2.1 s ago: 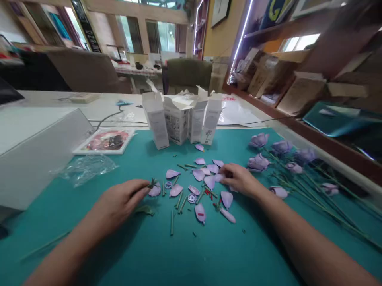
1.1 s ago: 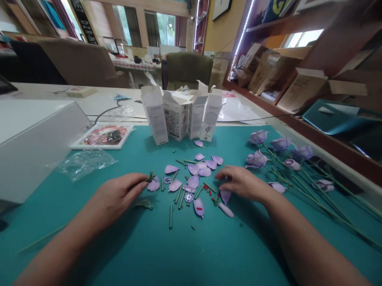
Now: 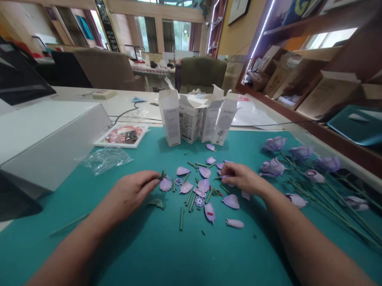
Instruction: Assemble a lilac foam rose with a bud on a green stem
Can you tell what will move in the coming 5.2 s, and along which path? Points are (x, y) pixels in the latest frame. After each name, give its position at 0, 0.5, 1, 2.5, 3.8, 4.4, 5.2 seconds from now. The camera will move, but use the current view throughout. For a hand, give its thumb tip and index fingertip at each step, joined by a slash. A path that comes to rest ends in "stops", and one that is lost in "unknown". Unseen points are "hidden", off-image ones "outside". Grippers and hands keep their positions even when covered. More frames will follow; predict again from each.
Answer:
long green stem: (160, 177) (140, 165) (160, 176) (155, 173) (162, 178) (169, 186) (170, 186)
thin curved green sepal: hidden hidden hidden hidden hidden (188, 170) (177, 186)
left hand: (160, 178)/(163, 181) (139, 170)/(145, 170) (156, 181)/(161, 181) (154, 177)/(156, 180) (164, 181)/(166, 182) (167, 189)/(170, 195) (167, 189)/(172, 191)

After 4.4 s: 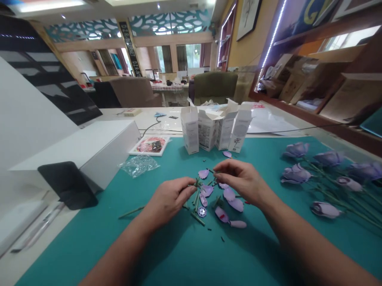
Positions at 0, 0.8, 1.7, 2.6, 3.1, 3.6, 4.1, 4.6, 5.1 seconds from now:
thin curved green sepal: (211, 172) (205, 183) (205, 184) hidden hidden hidden (204, 183) hidden hidden
left hand: (195, 187)/(197, 193) (196, 186)/(198, 189) (198, 189)/(200, 188) (198, 190)/(194, 197) (198, 191)/(195, 198) (198, 192)/(194, 200) (196, 189)/(193, 196) (193, 186)/(194, 190) (189, 190)/(196, 188)
right hand: (216, 176)/(214, 173) (206, 180)/(209, 183) (211, 181)/(206, 185) (209, 184)/(207, 192) (208, 183)/(205, 191) (208, 184)/(205, 192) (208, 187)/(204, 184) unknown

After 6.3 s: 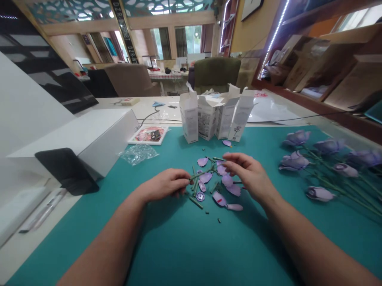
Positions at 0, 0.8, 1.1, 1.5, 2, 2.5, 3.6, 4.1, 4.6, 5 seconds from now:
long green stem: (192, 180) (185, 167) (183, 165) (184, 162) (177, 158) (175, 155) (179, 158) (178, 163) stops
cupped lilac petal: (222, 169) (222, 169) (222, 169) (222, 169) (222, 169) (222, 169) (222, 169) (222, 169) (221, 167) (233, 168)
left hand: (194, 181)/(194, 186) (190, 168)/(195, 165) (190, 166)/(194, 161) (189, 164)/(193, 160) (182, 158)/(186, 154) (180, 156)/(184, 153) (182, 156)/(188, 152) (184, 162)/(187, 157) (182, 161)/(185, 158) (182, 161)/(184, 159)
right hand: (226, 163)/(224, 160) (227, 175)/(219, 176) (220, 186)/(219, 185) (222, 174)/(218, 175) (234, 146)/(228, 145) (201, 151)/(202, 147) (234, 189)/(225, 186) (255, 188)/(252, 190) (223, 170)/(221, 162) (238, 169)/(234, 168)

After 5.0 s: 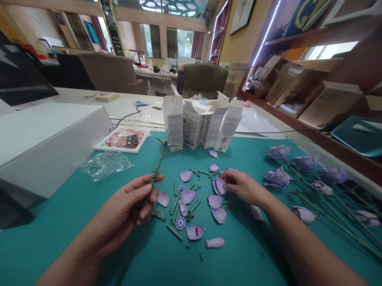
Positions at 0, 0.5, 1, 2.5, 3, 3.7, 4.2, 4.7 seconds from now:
long green stem: (152, 186) (150, 186) (149, 187) (144, 184) (144, 185) (148, 184) stops
cupped lilac petal: (220, 186) (237, 190) hidden hidden hidden hidden hidden hidden
thin curved green sepal: (173, 145) (172, 145) (171, 146) (165, 142) (164, 141) (168, 143) stops
left hand: (158, 186)/(161, 180) (156, 185)/(161, 179) (154, 186)/(161, 179) (146, 183)/(155, 176) (148, 184)/(155, 176) (153, 186)/(159, 177) (153, 182)/(160, 178) (154, 183)/(160, 178)
right hand: (225, 187)/(221, 185) (240, 188)/(241, 189) (192, 195)/(186, 190) (215, 187)/(210, 187) (245, 195)/(241, 197) (227, 206)/(221, 203) (243, 202)/(241, 199) (248, 187)/(245, 190)

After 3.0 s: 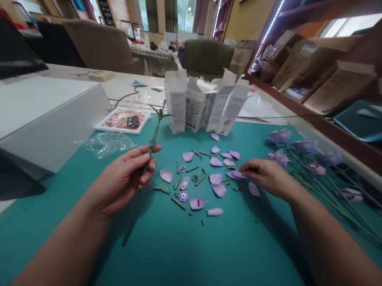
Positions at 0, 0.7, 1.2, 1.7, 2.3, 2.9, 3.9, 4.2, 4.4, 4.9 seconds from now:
long green stem: (149, 158) (153, 157) (154, 156) (154, 156) (154, 158) (154, 159) (154, 158) (154, 159) (155, 159) (159, 162)
thin curved green sepal: (168, 115) (172, 119) (173, 119) (173, 119) (174, 120) (175, 120) (174, 119) (175, 119) (175, 118) (180, 122)
left hand: (153, 157)/(159, 150) (158, 159)/(163, 152) (158, 156)/(164, 153) (158, 157)/(164, 153) (161, 159)/(165, 153) (160, 159)/(165, 154) (159, 159)/(164, 153) (159, 158)/(165, 153) (158, 159)/(165, 153) (164, 162)/(169, 156)
right hand: (243, 173)/(239, 175) (226, 182)/(221, 180) (241, 179)/(239, 177) (247, 166)/(244, 169) (237, 188)/(232, 189) (218, 179)/(215, 182) (206, 165)/(207, 169) (205, 168)/(203, 170) (209, 167)/(210, 168) (231, 183)/(230, 180)

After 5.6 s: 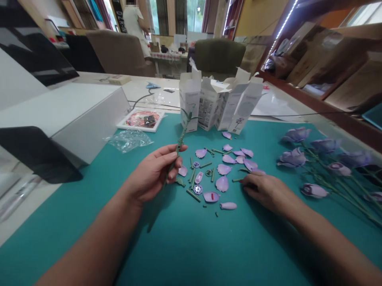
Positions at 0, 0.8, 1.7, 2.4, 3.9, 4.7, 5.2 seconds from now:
long green stem: (177, 153) (178, 154) (175, 151) (176, 152) (186, 159) (178, 153) (176, 153)
left hand: (181, 154)/(186, 149) (184, 154)/(189, 149) (179, 152)/(184, 148) (180, 152)/(186, 151) (191, 161)/(194, 156) (183, 155)/(186, 148) (183, 153)/(186, 148)
right hand: (247, 188)/(242, 189) (265, 203)/(267, 209) (247, 147)/(246, 149) (236, 136)/(239, 134) (190, 160)/(193, 162) (220, 159)/(222, 155) (215, 171)/(214, 172)

